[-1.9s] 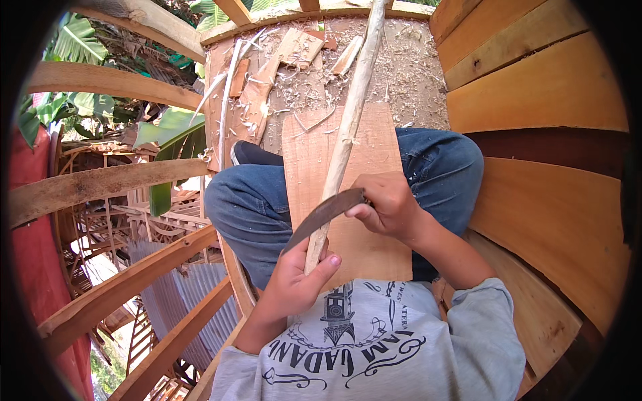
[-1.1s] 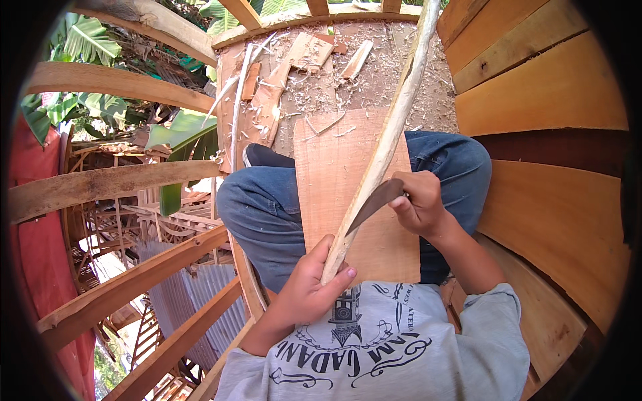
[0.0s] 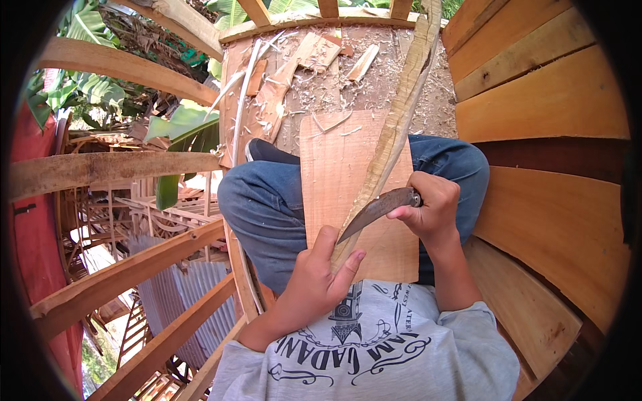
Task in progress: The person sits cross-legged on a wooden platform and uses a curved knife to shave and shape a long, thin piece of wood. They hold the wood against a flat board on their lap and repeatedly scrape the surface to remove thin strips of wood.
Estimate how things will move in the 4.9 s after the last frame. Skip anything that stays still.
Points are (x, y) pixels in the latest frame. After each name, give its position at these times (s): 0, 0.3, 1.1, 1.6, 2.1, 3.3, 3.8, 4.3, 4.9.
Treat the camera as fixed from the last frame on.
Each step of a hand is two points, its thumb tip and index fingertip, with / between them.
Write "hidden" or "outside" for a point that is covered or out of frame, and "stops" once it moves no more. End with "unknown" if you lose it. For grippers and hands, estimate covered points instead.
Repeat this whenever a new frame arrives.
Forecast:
long pale wooden stick: (395, 130) (423, 138) (384, 125) (340, 126) (400, 136) (355, 122) (369, 132) (334, 122) (366, 128)
curved knife: (387, 204) (486, 114) (394, 172) (430, 136) (435, 112) (360, 200) (396, 141) (348, 209) (446, 109)
left hand: (360, 251)/(345, 236) (361, 266)/(350, 257) (362, 249)/(349, 235) (339, 243)/(328, 235) (367, 267)/(356, 253) (346, 242)/(337, 224) (358, 261)/(347, 246) (332, 240)/(323, 230) (353, 254)/(345, 245)
right hand: (378, 212)/(415, 199) (476, 120)/(475, 152) (383, 183)/(422, 177) (426, 150)/(443, 168) (427, 125)/(444, 151) (351, 220)/(402, 201) (385, 152)/(420, 160) (341, 221)/(390, 207) (442, 117)/(452, 150)

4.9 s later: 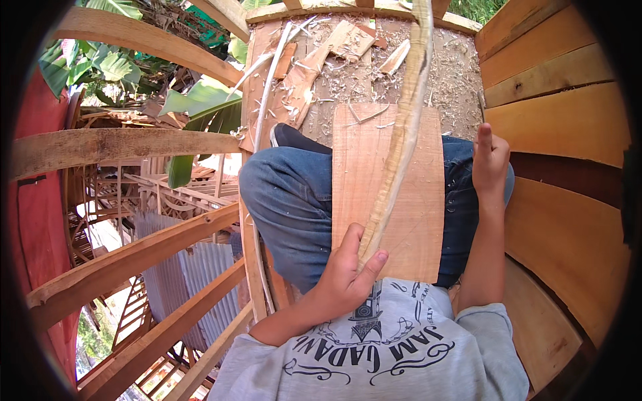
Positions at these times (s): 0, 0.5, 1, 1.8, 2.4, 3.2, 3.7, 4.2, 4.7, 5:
long pale wooden stick: (406, 125) (381, 120) (354, 121) (273, 105) (265, 160) (369, 219) (397, 252) (370, 204) (405, 203) (405, 202)
curved knife: (483, 115) (401, 171) (452, 123) (402, 173) (476, 154) (535, 156) (527, 136) (434, 196) (425, 190) (428, 186)
left hand: (383, 253)/(374, 243) (380, 254)/(373, 242) (380, 247)/(383, 234) (352, 187)/(362, 171) (392, 205)/(391, 180) (341, 233)/(332, 212) (361, 286)/(337, 273) (373, 243)/(376, 238) (388, 265)/(388, 247) (388, 266)/(387, 252)
right hand: (480, 123)/(482, 156) (387, 189)/(432, 175) (450, 131)/(459, 166) (375, 220)/(371, 209) (432, 199)/(428, 190) (511, 208)/(508, 199) (509, 165)/(508, 173) (437, 204)/(448, 211) (414, 203)/(455, 193) (418, 197)/(464, 185)

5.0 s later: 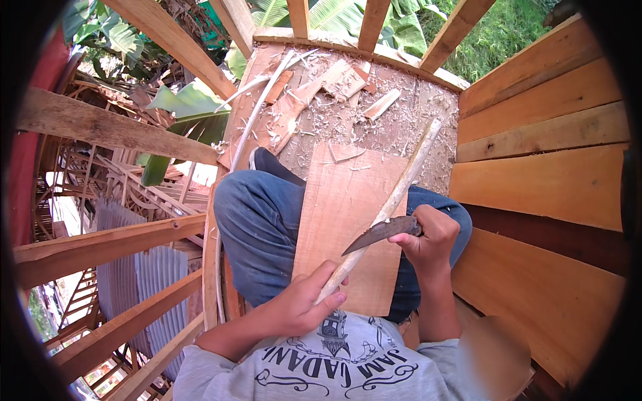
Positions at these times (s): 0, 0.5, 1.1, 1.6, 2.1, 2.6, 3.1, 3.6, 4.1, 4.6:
long pale wooden stick: (367, 241) (340, 242) (348, 219) (379, 271) (337, 213) (335, 219) (374, 271) (316, 202) (363, 248) (340, 220)
curved knife: (389, 229) (492, 162) (364, 229) (478, 153) (349, 232) (363, 211) (478, 143) (330, 229) (426, 181) (354, 236)
left hand: (345, 295)/(345, 282) (324, 293)/(323, 283) (326, 289)/(328, 282) (326, 310)/(332, 306) (309, 289)/(323, 285) (312, 291)/(322, 281) (328, 315)/(334, 307) (303, 279)/(305, 277) (330, 300)/(326, 289) (320, 289)/(318, 275)
right hand: (379, 238)/(422, 231) (482, 172)/(478, 201) (351, 241)/(403, 227) (476, 155)/(462, 185) (341, 248)/(382, 238) (347, 226)/(394, 215) (476, 152)/(460, 182) (329, 248)/(365, 245) (400, 200)/(426, 211) (343, 250)/(380, 246)

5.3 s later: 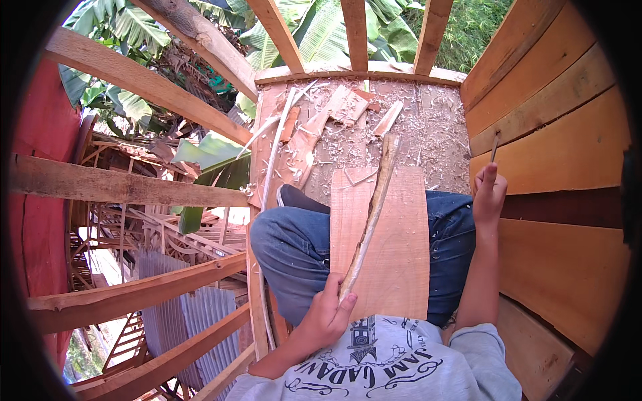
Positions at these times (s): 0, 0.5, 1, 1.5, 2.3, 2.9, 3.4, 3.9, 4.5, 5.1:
long pale wooden stick: (363, 246) (371, 256) (375, 258) (333, 244) (352, 238) (350, 234) (348, 236) (345, 236) (347, 236) (337, 221)
curved knife: (494, 153) (411, 206) (394, 236) (378, 211) (388, 202) (345, 249) (443, 161) (388, 193) (387, 206) (457, 155)
left hand: (352, 292)/(347, 287) (354, 301)/(352, 301) (348, 299)/(347, 294) (324, 286)/(319, 277) (325, 275)/(322, 274) (323, 271)/(321, 269) (326, 285)/(319, 273) (326, 290)/(316, 275) (326, 286)/(317, 274) (315, 258)/(318, 266)
right hand: (493, 161)/(485, 192) (402, 221)/(426, 224) (398, 241)/(416, 234) (383, 226)/(396, 229) (388, 215)/(395, 232) (371, 231)/(382, 239) (412, 198)/(414, 213) (402, 201)/(405, 216) (437, 171)/(429, 197) (453, 171)/(451, 199)

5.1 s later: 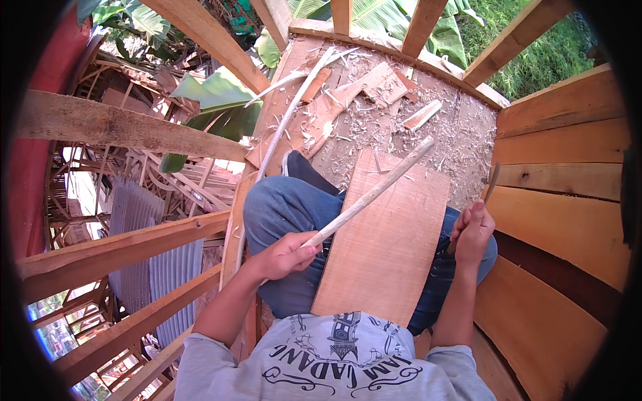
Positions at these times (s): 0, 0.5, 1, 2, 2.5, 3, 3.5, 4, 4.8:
long pale wooden stick: (349, 213) (376, 236) (376, 258) (381, 259) (405, 296) (381, 275) (378, 273) (378, 272) (371, 274)
curved knife: (492, 186) (386, 241) (402, 253) (483, 218) (517, 199) (456, 223) (439, 238) (438, 241) (413, 266)
left hand: (316, 249)/(315, 256) (343, 280)/(340, 288) (346, 319)/(346, 315) (350, 322)/(348, 323) (352, 334)/(345, 330) (343, 322)/(338, 315) (337, 318)/(331, 312) (334, 318)/(330, 307) (328, 317)/(324, 308)
right hand: (484, 201)/(469, 226) (390, 256)/(409, 262) (395, 264)/(430, 259) (473, 233)/(462, 247) (507, 211)/(490, 233) (449, 235)/(457, 245) (424, 257)/(430, 253) (421, 262)/(422, 255) (417, 270)/(421, 258)

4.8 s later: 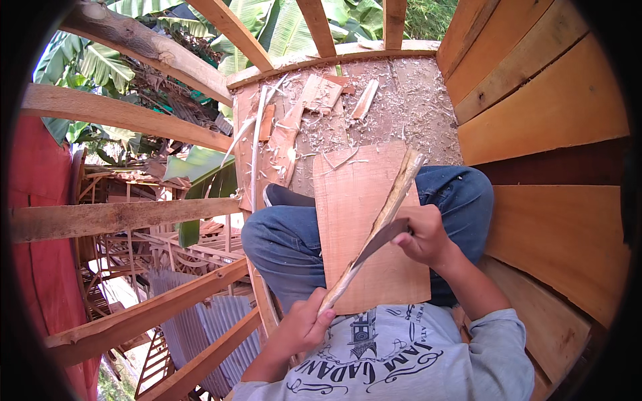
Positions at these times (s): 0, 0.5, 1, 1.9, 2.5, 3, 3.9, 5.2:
long pale wooden stick: (361, 257) (357, 247) (341, 250) (365, 254) (366, 253) (366, 260) (359, 259) (328, 226)
curved knife: (388, 233) (380, 239) (486, 155) (399, 221) (385, 248) (401, 231) (369, 261) (343, 210)
left hand: (334, 308)/(331, 302) (330, 305)/(326, 300) (324, 308)/(321, 306) (336, 313)/(329, 309) (337, 311)/(331, 306) (330, 316)/(325, 313) (324, 314)/(320, 310) (301, 263)/(297, 272)
right hand: (387, 234)/(398, 223) (374, 252)/(391, 233) (471, 167)/(454, 188) (392, 236)/(404, 223) (389, 244)/(396, 226) (387, 245)/(398, 230) (381, 252)/(396, 235) (359, 215)/(366, 218)

